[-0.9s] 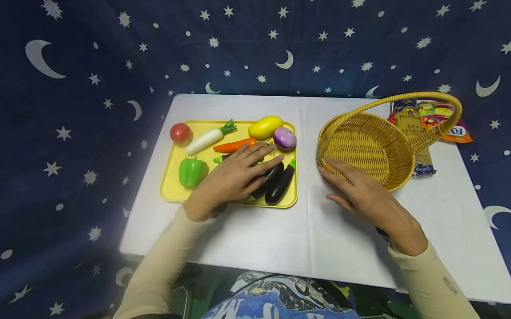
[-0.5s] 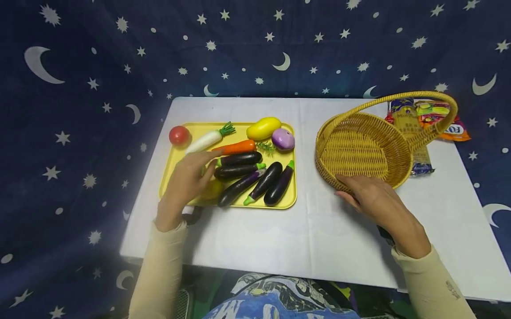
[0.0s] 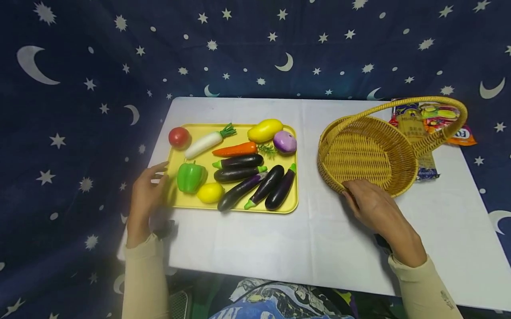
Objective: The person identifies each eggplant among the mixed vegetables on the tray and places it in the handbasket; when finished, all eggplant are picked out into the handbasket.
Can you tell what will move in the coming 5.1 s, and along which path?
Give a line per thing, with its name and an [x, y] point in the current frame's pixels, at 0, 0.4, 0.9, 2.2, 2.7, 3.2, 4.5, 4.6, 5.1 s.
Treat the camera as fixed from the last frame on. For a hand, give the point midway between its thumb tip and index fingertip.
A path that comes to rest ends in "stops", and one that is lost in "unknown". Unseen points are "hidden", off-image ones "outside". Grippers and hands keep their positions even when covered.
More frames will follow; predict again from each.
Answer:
wicker handbasket: [368, 156] [368, 158] [364, 167] [361, 174] stops
dark eggplant with green stem: [280, 190] [280, 190] [280, 190] [280, 190] [276, 194] [274, 194] [266, 200] [268, 199] [342, 187]
right hand: [347, 192] [344, 194] [338, 204] [304, 196] [288, 173] [286, 177] [286, 190] [290, 193] [369, 190]

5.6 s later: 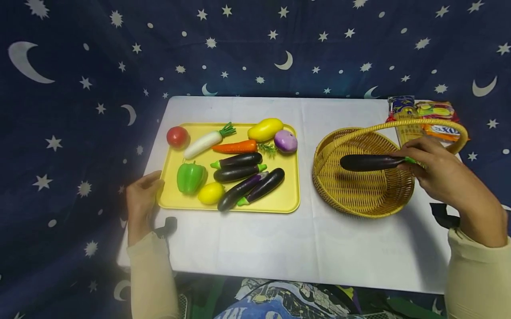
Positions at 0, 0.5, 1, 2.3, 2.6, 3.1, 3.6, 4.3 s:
dark eggplant with green stem: [374, 162] [359, 148] [355, 145] [348, 155] stops
right hand: [399, 158] [381, 147] [374, 142] [362, 154] [361, 154] [361, 149] [382, 150] [284, 174]

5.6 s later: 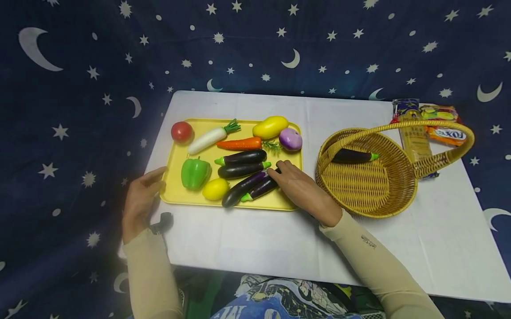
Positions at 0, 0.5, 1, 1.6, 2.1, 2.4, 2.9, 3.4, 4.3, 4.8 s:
dark eggplant with green stem: [264, 186] [264, 189] [288, 188] [361, 183] [368, 172] [362, 164] [358, 160] [357, 163] [353, 166] [352, 168]
right hand: [278, 174] [285, 180] [311, 187] [394, 188] [395, 176] [386, 165] [382, 154] [379, 154] [375, 163] [373, 160]

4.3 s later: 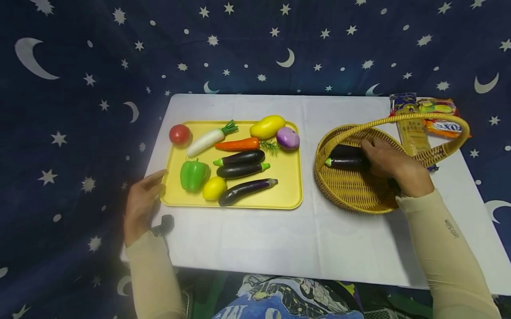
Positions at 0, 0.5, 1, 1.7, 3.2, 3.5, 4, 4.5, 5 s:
long eggplant with purple stem: [247, 189] [247, 189] [247, 189] [247, 189] [246, 188] [250, 187] [283, 185] [339, 186] [370, 175]
right hand: [373, 158] [370, 156] [367, 157] [266, 182] [261, 186] [265, 185] [305, 188] [373, 190] [397, 177]

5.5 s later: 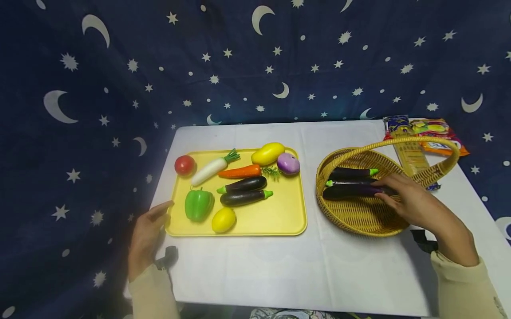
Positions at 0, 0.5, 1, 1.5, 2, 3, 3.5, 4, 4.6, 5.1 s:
long eggplant with purple stem: [358, 191] [354, 191] [352, 194] [352, 195] [351, 196] [333, 204] stops
right hand: [380, 193] [376, 187] [376, 189] [374, 192] [374, 191] [375, 185] [349, 190] [257, 193] [253, 195] [252, 195]

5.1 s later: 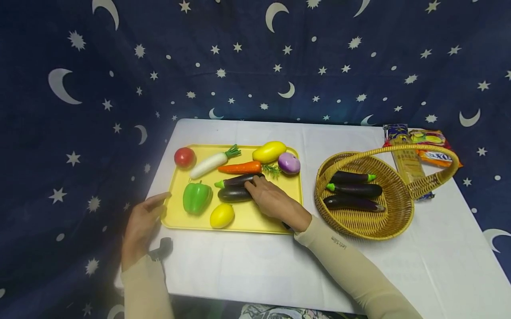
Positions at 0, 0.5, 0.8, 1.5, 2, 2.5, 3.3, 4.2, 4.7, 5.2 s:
dark eggplant with green stem: [239, 194] [240, 195] [243, 197] [265, 202] [298, 210] [351, 207] [361, 213] [354, 210] stops
right hand: [252, 192] [254, 193] [260, 195] [283, 203] [318, 214] [372, 215] [379, 213] [365, 200] [364, 203] [362, 208]

